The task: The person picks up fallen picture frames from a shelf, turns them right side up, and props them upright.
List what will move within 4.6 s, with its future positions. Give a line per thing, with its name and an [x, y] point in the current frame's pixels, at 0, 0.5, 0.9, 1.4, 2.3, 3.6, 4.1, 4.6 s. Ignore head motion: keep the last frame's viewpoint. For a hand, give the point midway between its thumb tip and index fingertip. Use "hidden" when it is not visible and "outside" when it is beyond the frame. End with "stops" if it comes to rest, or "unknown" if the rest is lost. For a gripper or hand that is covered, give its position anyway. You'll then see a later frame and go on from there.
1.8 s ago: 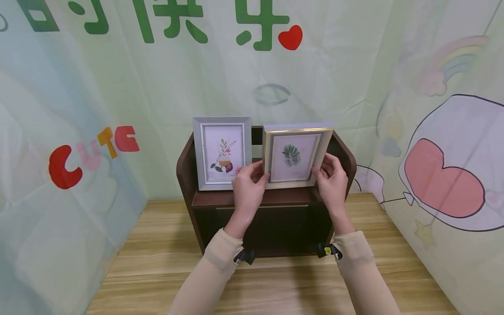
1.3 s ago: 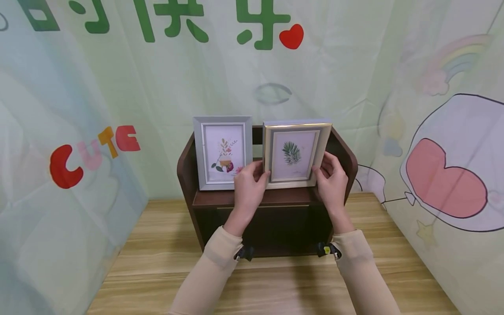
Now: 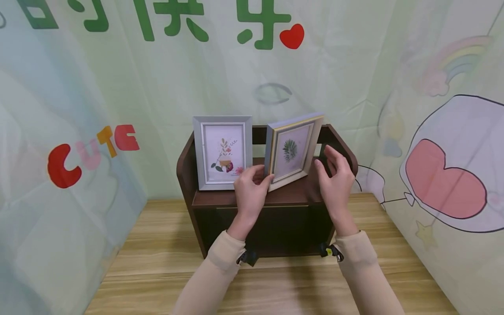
gold-trimmed picture frame with leaf print: [291, 152] [289, 151] [287, 149] [286, 148] [283, 146] [289, 145] stops
left hand: [262, 171] [264, 173] [266, 175] [269, 175] [273, 174] [281, 177] [284, 179] [276, 176]
right hand: [311, 154] [310, 148] [310, 140] [305, 132] [281, 128] stops

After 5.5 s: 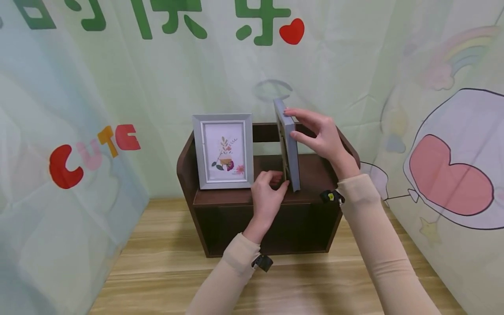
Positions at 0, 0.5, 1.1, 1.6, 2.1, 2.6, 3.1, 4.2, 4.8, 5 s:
left hand: [276, 178] [270, 177] [261, 177] [255, 177] [253, 178] [253, 178] [257, 173] [277, 160] stops
right hand: [280, 126] [280, 126] [274, 127] [268, 128] unknown

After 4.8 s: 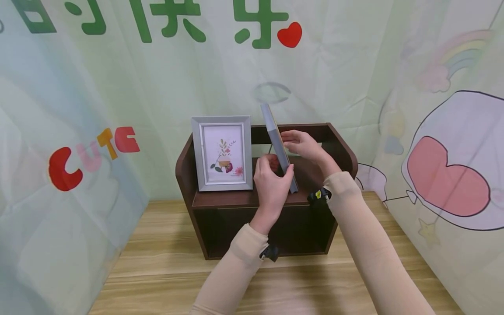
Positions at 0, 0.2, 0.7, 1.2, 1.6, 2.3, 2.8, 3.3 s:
gold-trimmed picture frame with leaf print: [280, 149] [278, 149] [277, 149] [277, 150] [279, 150] [282, 150] [286, 149] [291, 149]
left hand: [275, 161] [274, 161] [269, 161] [265, 163] [259, 161] stops
right hand: [272, 140] [273, 140] [274, 141] [280, 141] [286, 144] [293, 148] [300, 151] [306, 154]

